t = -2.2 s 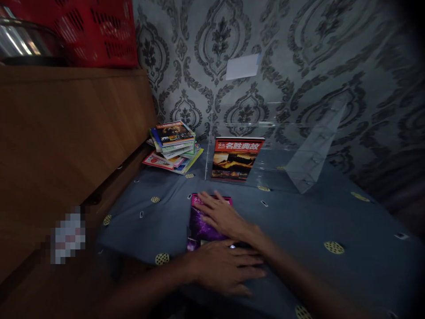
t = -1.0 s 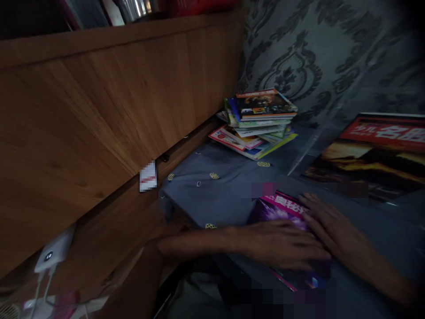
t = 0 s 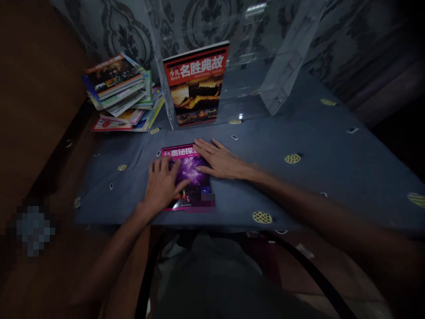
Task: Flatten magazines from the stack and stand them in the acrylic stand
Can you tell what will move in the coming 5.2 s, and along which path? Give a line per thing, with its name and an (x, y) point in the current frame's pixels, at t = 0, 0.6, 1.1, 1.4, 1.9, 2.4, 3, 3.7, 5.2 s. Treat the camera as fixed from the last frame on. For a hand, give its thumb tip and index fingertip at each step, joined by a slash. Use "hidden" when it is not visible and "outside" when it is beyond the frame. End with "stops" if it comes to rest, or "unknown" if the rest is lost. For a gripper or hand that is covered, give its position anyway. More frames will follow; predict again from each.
purple magazine with pink title band: (187, 175) (187, 175) (188, 179) (188, 181) (192, 161) (183, 163) (183, 162) (178, 157) (189, 101)
left hand: (189, 178)/(181, 160) (200, 196)/(193, 172) (167, 167)/(156, 157) (171, 177)/(174, 170) (172, 162)/(174, 149) (164, 168)/(170, 154) (162, 167)/(170, 155) (158, 161)/(163, 152) (166, 109)/(169, 110)
right hand: (195, 170)/(190, 147) (210, 213)/(203, 163) (212, 213)/(201, 168) (215, 215)/(201, 168) (211, 171)/(207, 169) (222, 119)/(216, 119) (214, 106)/(210, 108) (198, 149)/(191, 159) (209, 114)/(207, 116)

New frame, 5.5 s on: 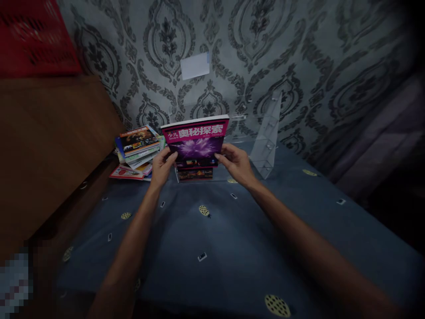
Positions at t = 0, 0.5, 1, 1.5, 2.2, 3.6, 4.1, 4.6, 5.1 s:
purple magazine with pink title band: (195, 144) (194, 154) (195, 159) stops
orange lion-cover magazine: (137, 139) (137, 139) (137, 139) (137, 139) (137, 139) (136, 139) (137, 140) (131, 145) (132, 155)
left hand: (178, 153)/(178, 155) (178, 157)/(178, 156) (178, 162)/(176, 163) (175, 162)/(174, 154) (176, 162)/(176, 155) (129, 145)/(125, 144) (131, 147)/(124, 152) (127, 155)/(124, 159) (129, 167)/(126, 171)
right hand: (214, 155)/(212, 152) (211, 159)/(207, 158) (211, 164)/(211, 166) (213, 162)/(213, 155) (214, 163)/(209, 163) (212, 168)/(211, 164) (214, 169)/(211, 164) (205, 180)/(204, 183) (168, 174)/(165, 172)

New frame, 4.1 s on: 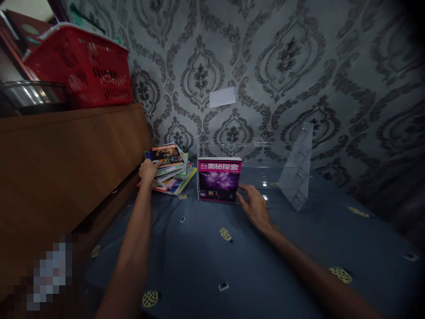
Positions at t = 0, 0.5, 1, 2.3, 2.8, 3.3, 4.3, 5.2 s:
orange lion-cover magazine: (167, 156) (162, 160) (163, 169) (204, 244) (201, 245) (201, 244) (201, 245) (200, 241)
left hand: (160, 161)/(154, 165) (156, 168)/(153, 172) (158, 179)/(155, 182) (178, 220)/(177, 214) (176, 222)/(176, 216) (177, 222)/(176, 216) (201, 215)/(204, 211) (228, 285)/(239, 276)
right hand: (238, 193)/(235, 187) (229, 202)/(228, 205) (193, 191)/(189, 188) (221, 252)/(223, 244) (172, 246)/(171, 225) (186, 235)/(193, 214) (218, 214)/(213, 202) (213, 214)/(208, 208)

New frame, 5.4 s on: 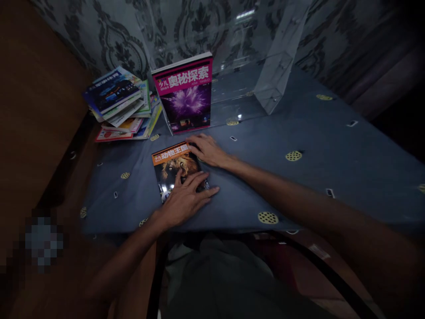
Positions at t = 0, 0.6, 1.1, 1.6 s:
left hand: (207, 198)/(218, 190) (208, 217)/(207, 183) (184, 199)/(180, 177) (184, 199)/(178, 177)
right hand: (187, 146)/(183, 142) (184, 156)/(183, 147) (168, 165)/(162, 160) (173, 161)/(174, 147)

